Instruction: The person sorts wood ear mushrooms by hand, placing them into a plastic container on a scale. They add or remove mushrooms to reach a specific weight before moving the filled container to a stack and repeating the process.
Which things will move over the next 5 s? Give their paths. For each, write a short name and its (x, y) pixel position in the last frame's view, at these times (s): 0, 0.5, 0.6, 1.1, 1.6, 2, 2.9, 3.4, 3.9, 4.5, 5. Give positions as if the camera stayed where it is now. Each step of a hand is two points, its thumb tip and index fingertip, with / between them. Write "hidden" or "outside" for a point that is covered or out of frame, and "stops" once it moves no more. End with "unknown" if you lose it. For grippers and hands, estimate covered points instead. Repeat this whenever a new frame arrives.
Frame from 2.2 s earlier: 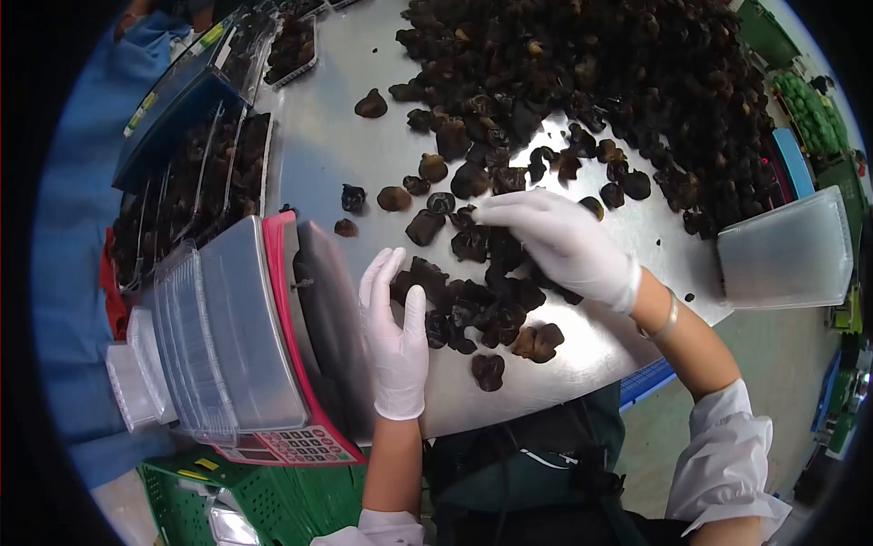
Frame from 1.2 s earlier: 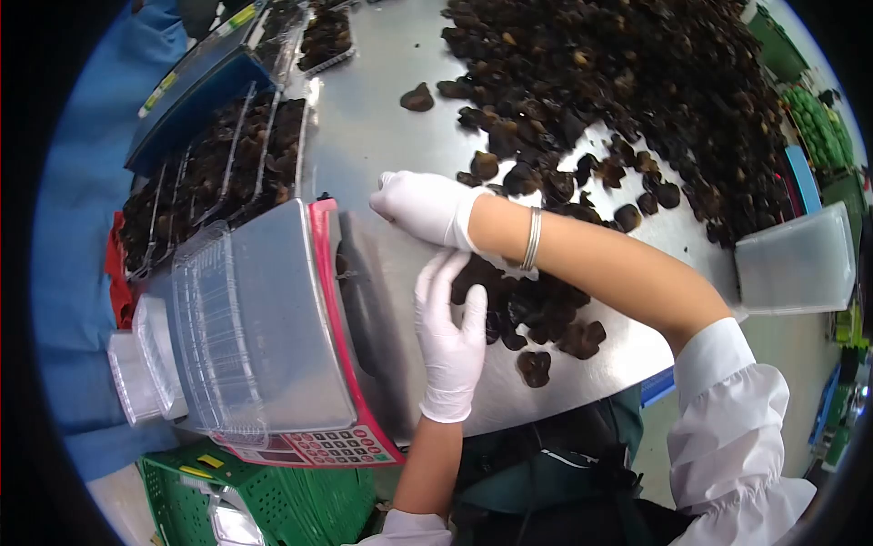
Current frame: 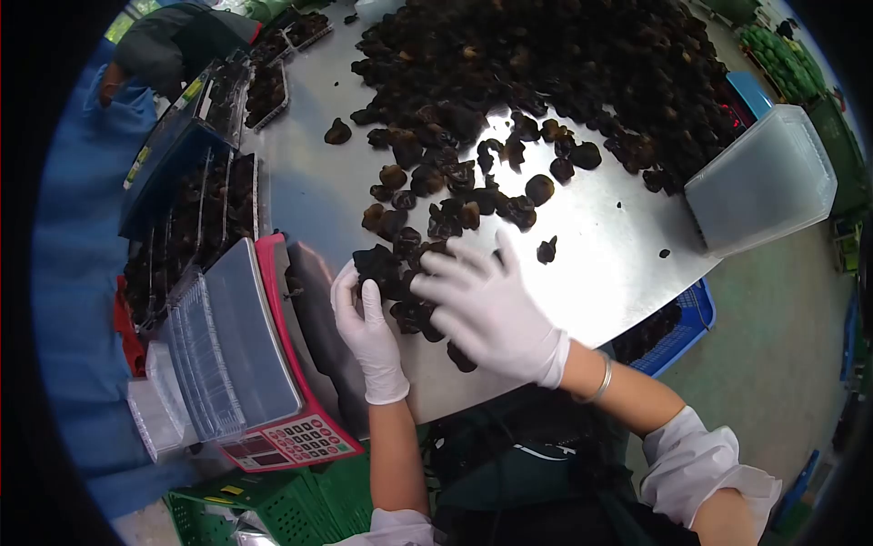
handful of wood ear mushrooms: (426, 284) (415, 266) (423, 277) (434, 280) (446, 300) (431, 300) stops
left hand: (368, 281)/(365, 266) (333, 291)/(345, 275) (338, 291)/(346, 278) (384, 247)/(378, 222) (390, 263)/(389, 251) (344, 267)/(343, 246) (335, 269)/(323, 246) (346, 264)/(337, 242) (355, 260)/(347, 239) (354, 259)/(345, 239) (347, 264)/(341, 242)
right hand: (439, 319)/(426, 281) (450, 337)/(428, 298) (503, 263)/(488, 225) (486, 222)/(467, 206) (466, 238)/(453, 230) (458, 205)/(461, 202) (462, 267)/(459, 263) (476, 246)/(472, 246) (459, 277)/(448, 266) (464, 300)/(463, 290) (461, 296)/(460, 292)

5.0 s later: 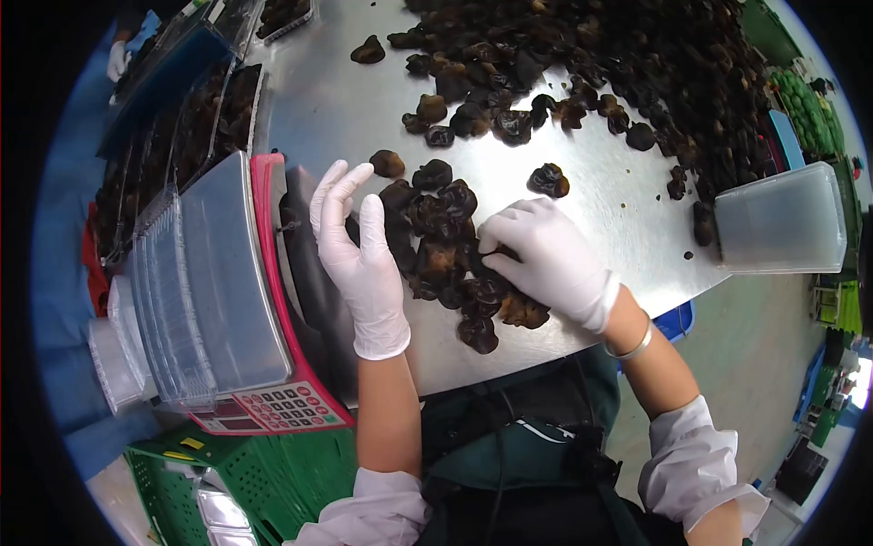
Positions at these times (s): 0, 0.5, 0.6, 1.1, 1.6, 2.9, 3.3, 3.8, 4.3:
handful of wood ear mushrooms: (456, 257) (456, 257) (456, 257) (456, 257) (461, 272) (467, 265) (469, 267) (469, 267) (481, 275)
left hand: (371, 198)/(369, 170) (361, 201)/(363, 174) (353, 203)/(351, 176) (364, 194)/(345, 164) (417, 198)/(421, 166) (485, 354)/(406, 254) (484, 353)/(407, 253) (468, 330)/(383, 253) (437, 278)/(444, 259)
right hand: (496, 257)/(499, 253) (520, 250)/(528, 239) (497, 259)/(498, 248) (698, 214)/(716, 187) (467, 266)/(445, 228) (499, 210)/(499, 203) (504, 191)/(497, 183) (697, 177)/(667, 137) (479, 213)/(473, 202)

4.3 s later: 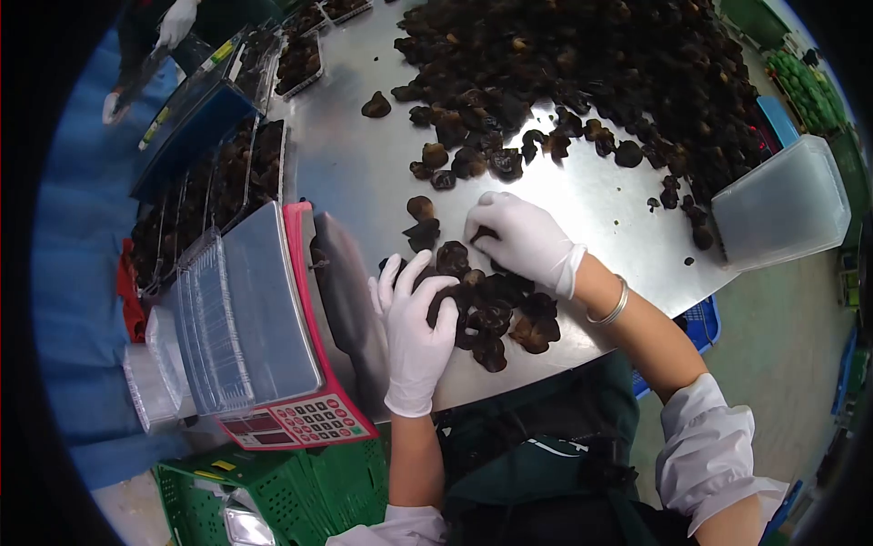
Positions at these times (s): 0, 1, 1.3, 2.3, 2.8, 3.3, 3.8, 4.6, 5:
clear plastic tray: (214, 325) (214, 325) (214, 325) (214, 325) (214, 325) (214, 325) (220, 331) (263, 320) (265, 315)
handful of wood ear mushrooms: (484, 298) (468, 301) (475, 304) (429, 279) (181, 339) (187, 355) (198, 345) (251, 324) (257, 333)
left hand: (446, 303)/(452, 286) (397, 291)/(365, 258) (456, 331)/(401, 273) (440, 322)/(378, 244) (208, 364)/(157, 336) (231, 418)/(172, 381) (189, 371)/(168, 346) (237, 403)/(226, 385) (237, 433)/(215, 410)
right hand: (480, 244)/(474, 235) (511, 265)/(500, 231) (530, 365)/(506, 244) (451, 323)/(411, 248) (204, 355)/(163, 318) (203, 290)/(182, 272) (152, 279)/(163, 264) (289, 284)/(253, 278) (326, 289)/(301, 270)

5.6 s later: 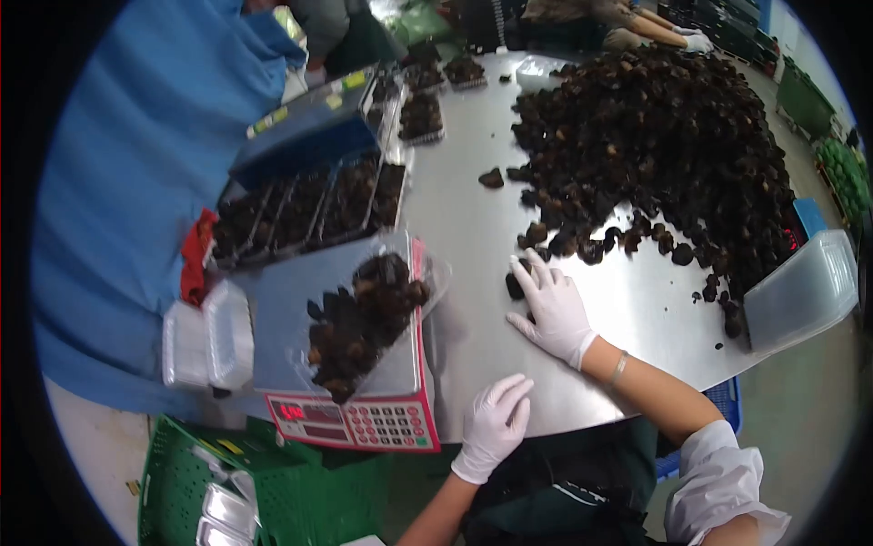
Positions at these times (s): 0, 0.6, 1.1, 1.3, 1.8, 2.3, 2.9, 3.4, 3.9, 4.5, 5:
dark wood ear mushroom pieces: (517, 284) (541, 269) (316, 310) (322, 299) hidden hidden hidden hidden hidden hidden hidden
wood ear mushroom: hidden hidden hidden hidden hidden hidden (567, 294) (575, 285) (494, 278) (375, 281) hidden
left hand: (525, 400)/(528, 383) (526, 397)/(526, 384) (524, 399)/(524, 383) (523, 401)/(523, 384) (524, 403)/(523, 387) (528, 399)/(531, 385) (536, 387)/(531, 355) (539, 383)/(538, 356) stops
right hand: (516, 316)/(516, 258) (527, 260)/(525, 246) (317, 335)/(306, 308) (330, 336)/(312, 312) (543, 250)/(533, 226) (559, 201)/(572, 162) (603, 322)/(614, 278) (579, 288)/(560, 276) (490, 276)/(474, 275) (375, 283)/(355, 272) (634, 277)/(617, 283)

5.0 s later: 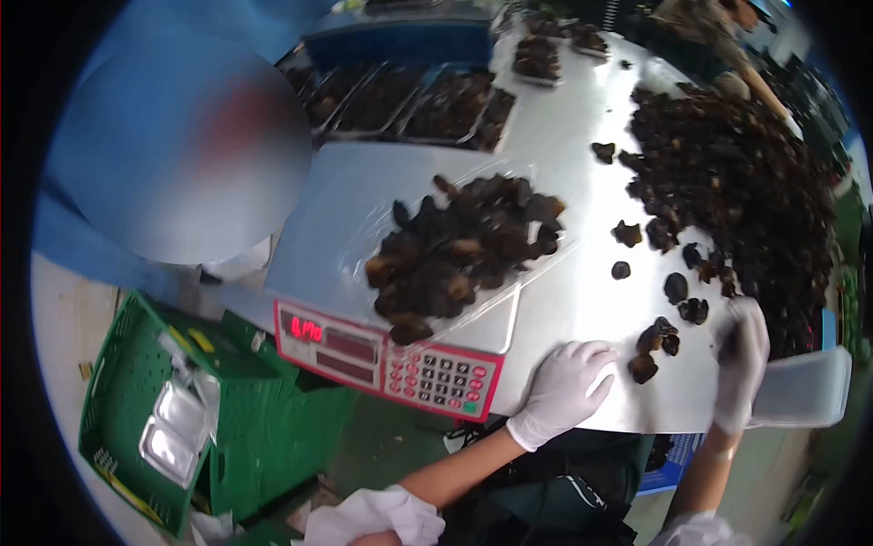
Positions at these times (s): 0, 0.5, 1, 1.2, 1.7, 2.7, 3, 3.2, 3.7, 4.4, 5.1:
round brown wood ear mushroom: (642, 367) (642, 367) (642, 367) (643, 367) (653, 364) (677, 381) (728, 449) hidden hidden hidden hidden
large dark wood ear mushroom: (675, 288) (675, 288) (675, 288) (675, 288) (675, 288) (675, 288) (675, 288) (675, 288) (667, 286) (507, 219) hidden
left hand: (608, 379)/(614, 354) (606, 378)/(615, 358) (605, 380)/(615, 358) (605, 378)/(615, 357) (603, 377)/(614, 358) (604, 379)/(617, 357) (616, 371)/(626, 353) (670, 317)/(678, 301) (666, 277)/(682, 275) (519, 236)/(521, 176) (268, 243)/(277, 202)
right hand: (740, 315)/(727, 314) (723, 420)/(727, 404) (679, 352)/(680, 341) (657, 376)/(666, 350) (687, 358)/(659, 338) (679, 388)/(688, 366) (732, 456)/(751, 445) (727, 412)/(738, 398) (686, 394)/(690, 382) (683, 392)/(686, 381) (682, 388)/(681, 380)

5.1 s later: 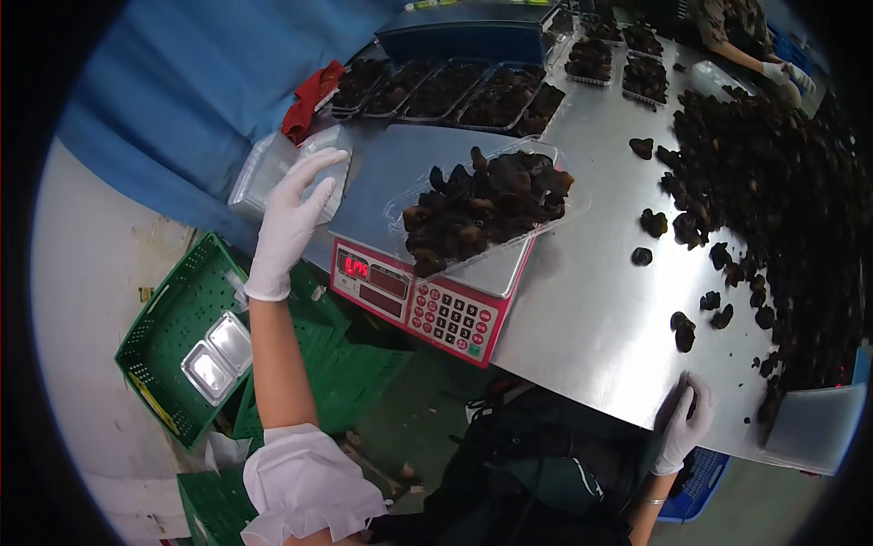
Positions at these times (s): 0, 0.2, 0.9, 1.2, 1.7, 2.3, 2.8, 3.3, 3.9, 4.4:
clear plastic tray: (486, 207) (486, 207) (480, 213) (464, 145) (454, 76) (464, 83) stops
clear plastic tray: hidden hidden (316, 171) (316, 171) (316, 171) (316, 171) (327, 170) (320, 173) (363, 146) (519, 184)
handful of wood ear mushrooms: (482, 209) (482, 209) (476, 214) (460, 147) (451, 76) (464, 84) stops
left hand: (332, 183)/(342, 158) (355, 181)/(367, 160) (388, 224)/(376, 218) (384, 161)/(374, 155) (406, 103)/(397, 99) (423, 96)/(419, 102) (327, 167)/(321, 168) (316, 165)/(314, 176) (329, 146)/(325, 150) (601, 291)/(615, 262)
right hand: (688, 387)/(688, 378) (688, 388)/(687, 379) (687, 390)/(689, 378) (686, 392)/(688, 381) (688, 390)/(689, 380) (687, 387)/(687, 379) (687, 390)/(690, 380) (691, 388)/(694, 379) (692, 386)/(698, 375) (728, 336)/(733, 324)

